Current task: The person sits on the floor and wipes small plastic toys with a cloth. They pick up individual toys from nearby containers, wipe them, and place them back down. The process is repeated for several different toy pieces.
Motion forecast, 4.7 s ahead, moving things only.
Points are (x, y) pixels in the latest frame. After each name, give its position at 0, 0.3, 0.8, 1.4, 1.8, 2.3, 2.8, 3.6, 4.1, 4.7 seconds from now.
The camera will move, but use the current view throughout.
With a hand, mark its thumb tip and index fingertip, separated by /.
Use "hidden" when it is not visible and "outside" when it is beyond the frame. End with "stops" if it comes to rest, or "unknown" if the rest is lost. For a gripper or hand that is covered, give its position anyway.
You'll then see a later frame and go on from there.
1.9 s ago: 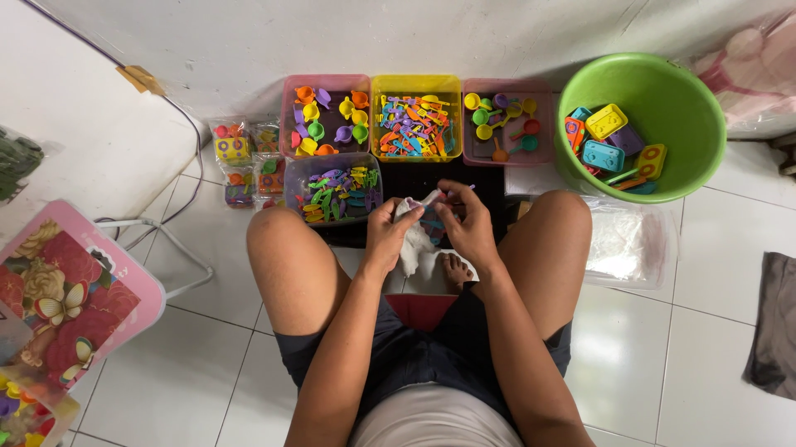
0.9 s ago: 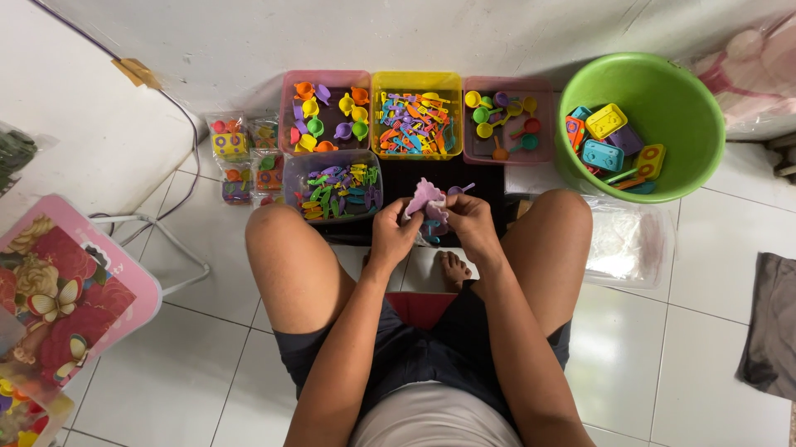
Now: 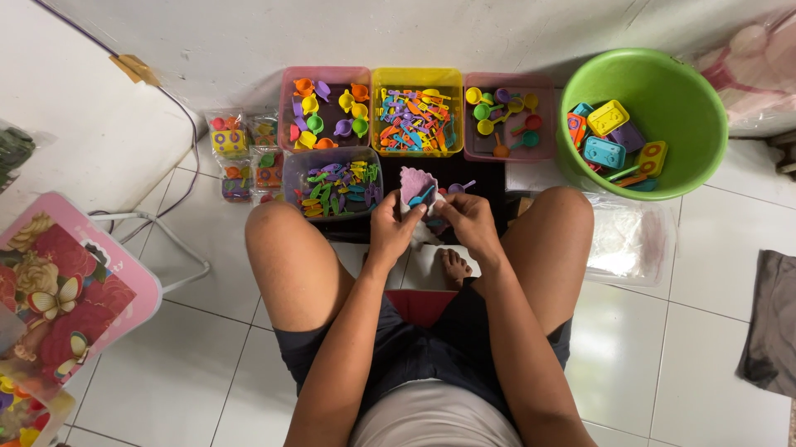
purple and white cloth: (417, 195) (416, 197) (415, 200) (415, 199) (430, 203) (431, 199) (417, 214) (380, 182) (378, 177) (345, 199)
blue toy utensils: (422, 196) (420, 197) (412, 192) (405, 193) (419, 195) (421, 194) (430, 200) (436, 202) (445, 199) (445, 199)
yellow toy cup: (359, 110) (359, 110) (359, 110) (359, 110) (359, 110) (359, 110) (359, 110) (359, 110) (359, 110) (378, 153)
left hand: (426, 206)/(418, 195) (427, 207)/(421, 199) (417, 204)/(410, 198) (419, 209)/(409, 195) (431, 205)/(426, 200) (431, 198)/(427, 202) (421, 194)/(419, 205) (339, 185)/(365, 182) (364, 184)/(384, 177) (337, 192)/(348, 196)
right hand: (433, 202)/(431, 208) (435, 201)/(434, 206) (426, 208)/(435, 211) (437, 201)/(435, 200) (433, 199)/(435, 204) (452, 201)/(451, 177) (440, 200)/(443, 187) (437, 172)/(444, 162) (370, 217)/(370, 208) (353, 124)/(345, 125)

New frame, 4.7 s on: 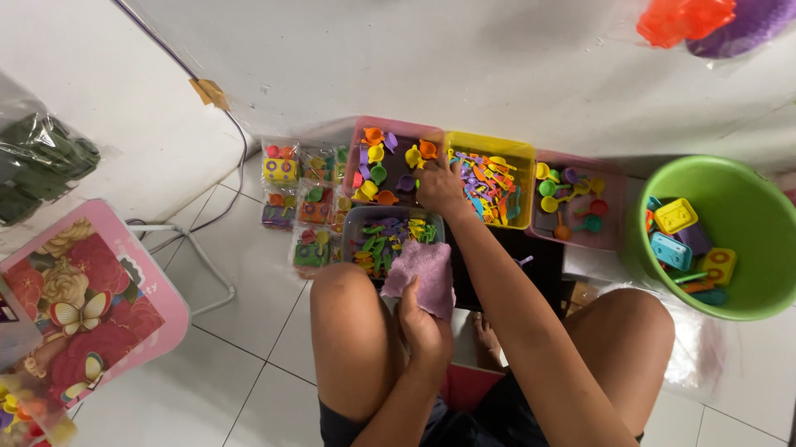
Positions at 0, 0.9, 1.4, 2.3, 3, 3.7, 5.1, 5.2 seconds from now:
purple and white cloth: (422, 274) (459, 320) (483, 320) (493, 317) (488, 327) (491, 308) (529, 321) (526, 319)
yellow toy cup: (451, 221) (483, 320) (497, 326) hidden hidden (474, 294) hidden hidden
left hand: (416, 267)/(423, 270) (443, 300)/(460, 290) (486, 311)/(488, 306) (505, 320)/(495, 305) (493, 311)/(480, 296) (455, 296)/(458, 281) (516, 333)/(521, 309) (516, 338)/(525, 314)
right hand: (425, 184)/(414, 183) (487, 316)/(488, 306) (490, 336)/(496, 312) (497, 337)/(506, 305) (499, 314)/(501, 314) (503, 312)/(495, 306) (509, 316)/(512, 325) (509, 314)/(512, 325)

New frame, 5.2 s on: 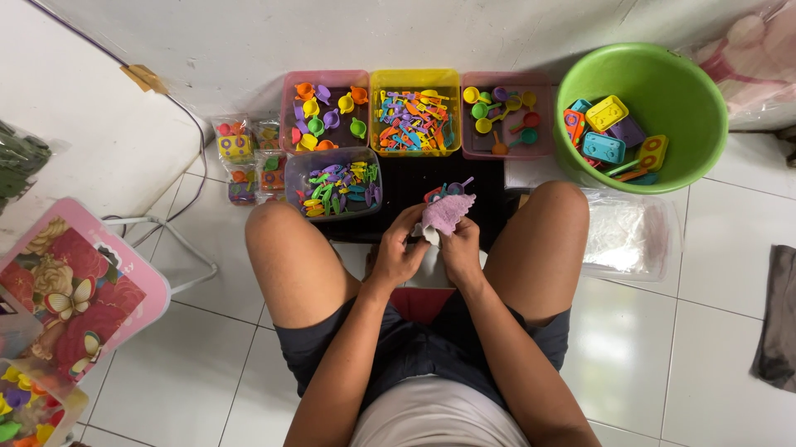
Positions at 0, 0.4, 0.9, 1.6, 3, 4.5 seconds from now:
purple and white cloth: (443, 216) (430, 219) (449, 211) (431, 214) (421, 214) (419, 220)
left hand: (434, 233)/(435, 208) (419, 217)/(417, 198) (421, 220)/(430, 202) (413, 213)/(412, 207) (397, 220)/(405, 190) (405, 216)/(417, 214)
right hand: (433, 217)/(435, 226) (420, 224)/(417, 224) (447, 212)/(436, 216) (425, 223)/(432, 208) (428, 229)/(429, 212) (419, 228)/(424, 211)

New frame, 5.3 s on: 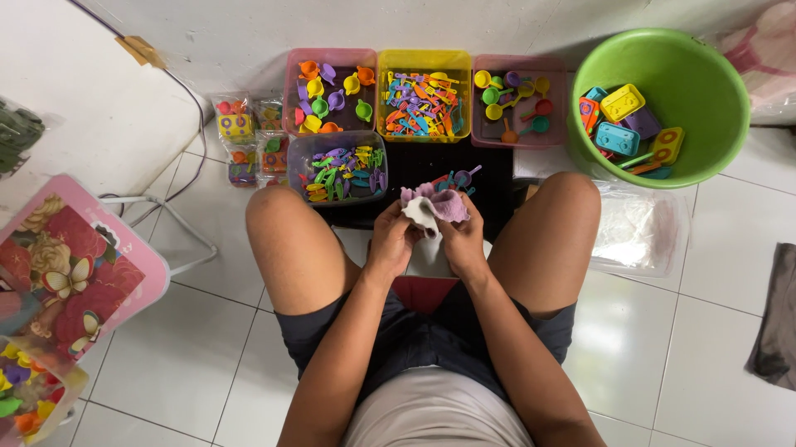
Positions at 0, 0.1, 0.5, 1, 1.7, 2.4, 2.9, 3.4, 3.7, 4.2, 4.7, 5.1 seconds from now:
left hand: (420, 208)/(422, 204) (414, 206)/(416, 204) (429, 210)/(429, 211) (418, 203)/(418, 206) (424, 203)/(422, 202) (431, 209)/(430, 221) (407, 203)/(421, 193) (416, 205)/(416, 192) (410, 205)/(411, 202) (415, 203)/(417, 195) stops
right hand: (431, 211)/(438, 200) (424, 214)/(433, 199) (447, 195)/(450, 193) (425, 211)/(432, 202) (427, 211)/(434, 193) (436, 214)/(442, 199) (427, 214)/(435, 197) (432, 226)/(428, 196) (426, 230)/(422, 201) (426, 222)/(425, 198) (422, 221)/(426, 191) (423, 223)/(424, 198)

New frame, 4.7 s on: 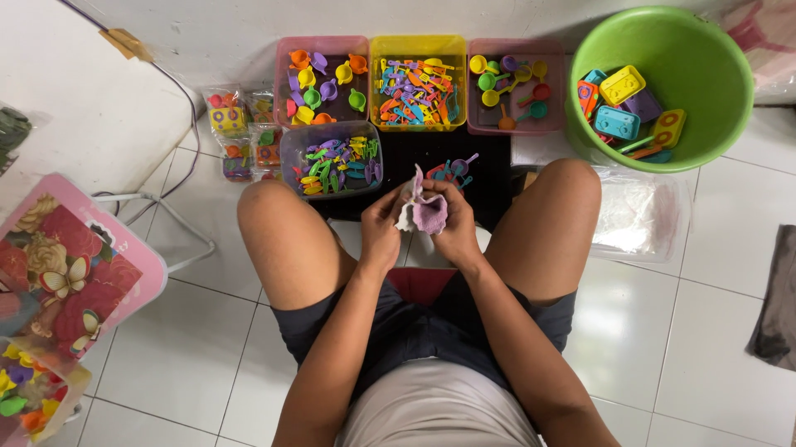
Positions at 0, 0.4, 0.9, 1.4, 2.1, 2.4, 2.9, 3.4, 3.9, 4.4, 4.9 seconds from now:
purple and white cloth: (422, 209) (420, 209) (425, 207) (439, 196) (437, 198) (432, 196) (416, 199) (409, 210) (410, 200) (401, 199) (401, 202)
yellow toy cup: hidden hidden hidden (431, 203) hidden hidden hidden hidden (420, 199) (413, 203) (410, 207)
left hand: (411, 192)/(412, 178) (412, 195)/(413, 181) (411, 202)/(410, 206) (427, 201)/(428, 189) (419, 191)/(425, 190) (426, 198)/(425, 186) (413, 193)/(407, 184) (412, 188)/(404, 181) (418, 194)/(413, 175) (409, 189)/(404, 179) (406, 190)/(402, 179)
right hand: (417, 212)/(421, 181) (419, 213)/(420, 188) (419, 202)/(428, 184) (445, 196)/(449, 181) (434, 194)/(436, 185) (435, 198)/(438, 188) (415, 212)/(416, 183) (430, 194)/(430, 184) (417, 208)/(425, 187) (405, 217)/(421, 187) (410, 219)/(413, 194)

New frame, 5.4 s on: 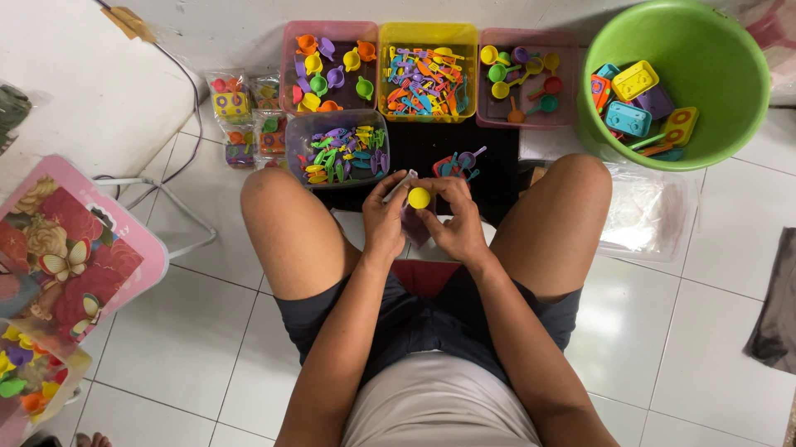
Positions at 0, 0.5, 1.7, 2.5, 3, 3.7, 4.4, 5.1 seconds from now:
purple and white cloth: (405, 199) (404, 194) (412, 204) (381, 182) (316, 165) (409, 184) (406, 191) (412, 191)
yellow toy cup: (419, 197) (420, 191) (442, 155) (426, 153) stops
left hand: (410, 183)/(406, 170) (408, 180)/(401, 169) (408, 187)/(404, 178) (332, 174)/(358, 150) (272, 178)/(287, 150) (400, 183)/(412, 178) (410, 192)/(419, 192) (420, 221)/(418, 197)
right hand: (416, 208)/(420, 183) (410, 208)/(428, 172) (439, 161)/(448, 148) (331, 169)/(332, 165) (323, 128)/(329, 129) (424, 208)/(428, 189) (426, 207)/(421, 202) (438, 200)/(428, 195)

